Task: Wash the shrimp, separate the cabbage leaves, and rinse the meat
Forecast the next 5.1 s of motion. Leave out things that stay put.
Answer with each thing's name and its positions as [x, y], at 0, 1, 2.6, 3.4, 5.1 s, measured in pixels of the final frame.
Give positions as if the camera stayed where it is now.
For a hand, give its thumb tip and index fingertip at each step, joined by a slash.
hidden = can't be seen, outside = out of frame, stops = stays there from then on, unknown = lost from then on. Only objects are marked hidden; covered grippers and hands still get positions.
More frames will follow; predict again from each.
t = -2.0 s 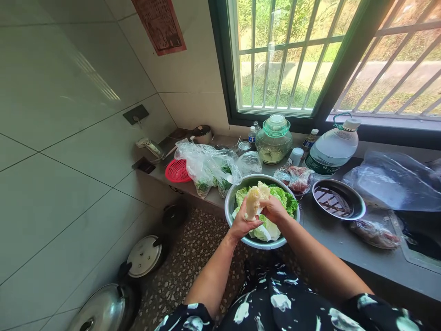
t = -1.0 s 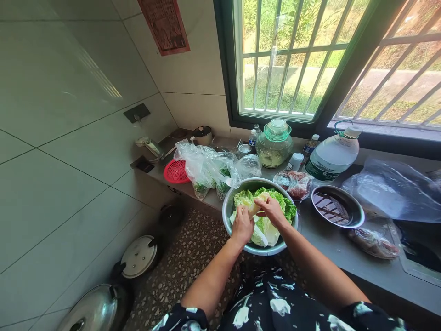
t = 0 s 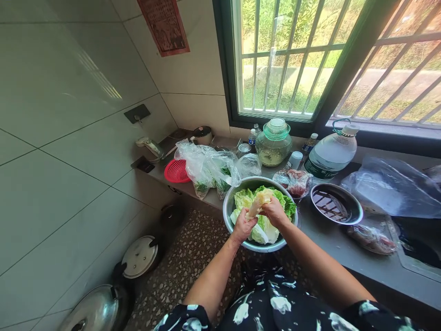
pale cabbage heart: [259, 202] [257, 208] [265, 208] [255, 218] [257, 224]
left hand: [259, 218]/[253, 214] [253, 216]/[258, 221] [254, 218]/[250, 216] [259, 225]/[256, 216] [270, 233]/[267, 230]
right hand: [258, 206]/[260, 198] [261, 204]/[259, 191] [264, 215]/[266, 199] [259, 221]/[259, 221] [261, 232]/[266, 234]

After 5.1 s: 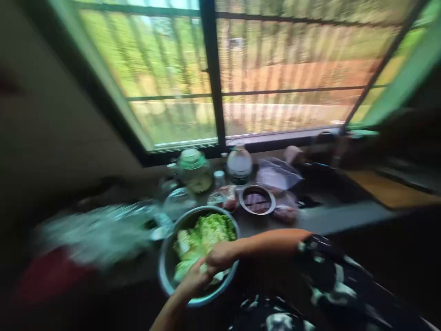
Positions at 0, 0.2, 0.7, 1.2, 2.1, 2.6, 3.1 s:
pale cabbage heart: [205, 268] [210, 259] [203, 262] [201, 267] [199, 267] [190, 259] [182, 271]
left hand: [221, 269]/[218, 267] [213, 273]/[210, 271] [194, 255]/[202, 259] [195, 257]/[197, 266] [188, 257]/[193, 258] [177, 250]/[182, 255] [173, 256]/[179, 261]
right hand: [213, 274]/[218, 272] [214, 258]/[216, 260] [205, 261]/[209, 264] [199, 273]/[210, 272] [195, 268]/[203, 271] [197, 255]/[202, 258] [204, 239]/[202, 238]

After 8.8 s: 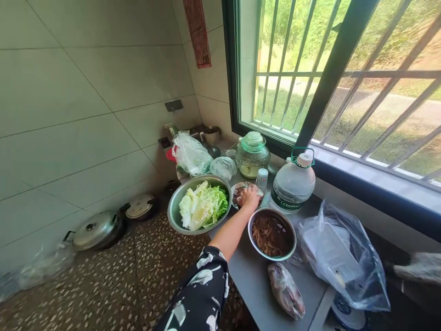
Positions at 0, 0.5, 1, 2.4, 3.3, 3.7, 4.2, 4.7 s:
clear plastic bag of red meat: [247, 194] [250, 192] [278, 200] outside outside outside outside outside
left hand: [258, 197]/[256, 189] [246, 185]/[248, 188] [274, 184]/[276, 185] outside outside outside outside outside

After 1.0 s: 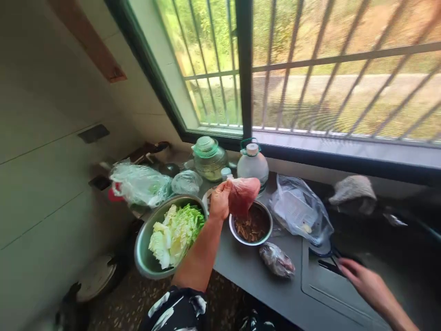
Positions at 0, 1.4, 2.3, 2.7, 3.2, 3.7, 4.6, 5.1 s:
clear plastic bag of red meat: [242, 195] [430, 301] outside [431, 329] [436, 329] [417, 322] outside outside
left hand: [232, 183]/[236, 183] [437, 292]/[429, 297] outside outside outside outside/[439, 317] outside outside
right hand: [340, 267]/[338, 265] outside/[439, 290] outside outside outside outside outside outside

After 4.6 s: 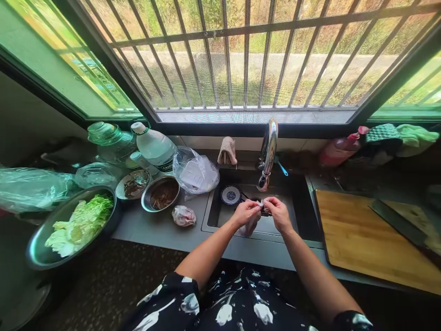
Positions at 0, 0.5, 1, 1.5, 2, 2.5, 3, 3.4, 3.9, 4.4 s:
clear plastic bag of red meat: [251, 221] [253, 219] [255, 226] [251, 230] [249, 233] [247, 234] stops
left hand: [261, 208]/[261, 209] [259, 209]/[261, 211] [259, 212]/[262, 216] [252, 217]/[255, 218] [252, 218]/[251, 218] [247, 220]/[247, 220] stops
right hand: [264, 201]/[265, 202] [263, 207]/[260, 209] [262, 210]/[258, 211] [255, 215]/[254, 218] [252, 218]/[253, 219] [247, 219]/[247, 220] [247, 220]/[246, 223] stops

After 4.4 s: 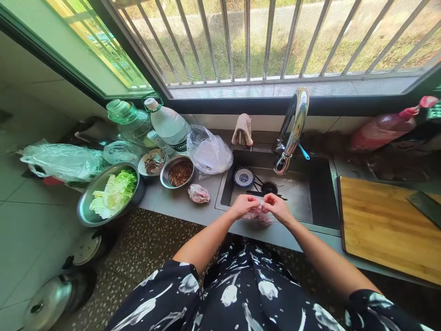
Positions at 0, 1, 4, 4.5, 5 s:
clear plastic bag of red meat: [258, 213] [264, 194] [274, 189] [282, 189] [266, 189]
left hand: [262, 203]/[260, 205] [267, 190]/[266, 189] [272, 188]/[270, 184] [270, 181]/[277, 181] [262, 175]/[265, 174]
right hand: [262, 204]/[262, 203] [268, 191]/[266, 191] unknown

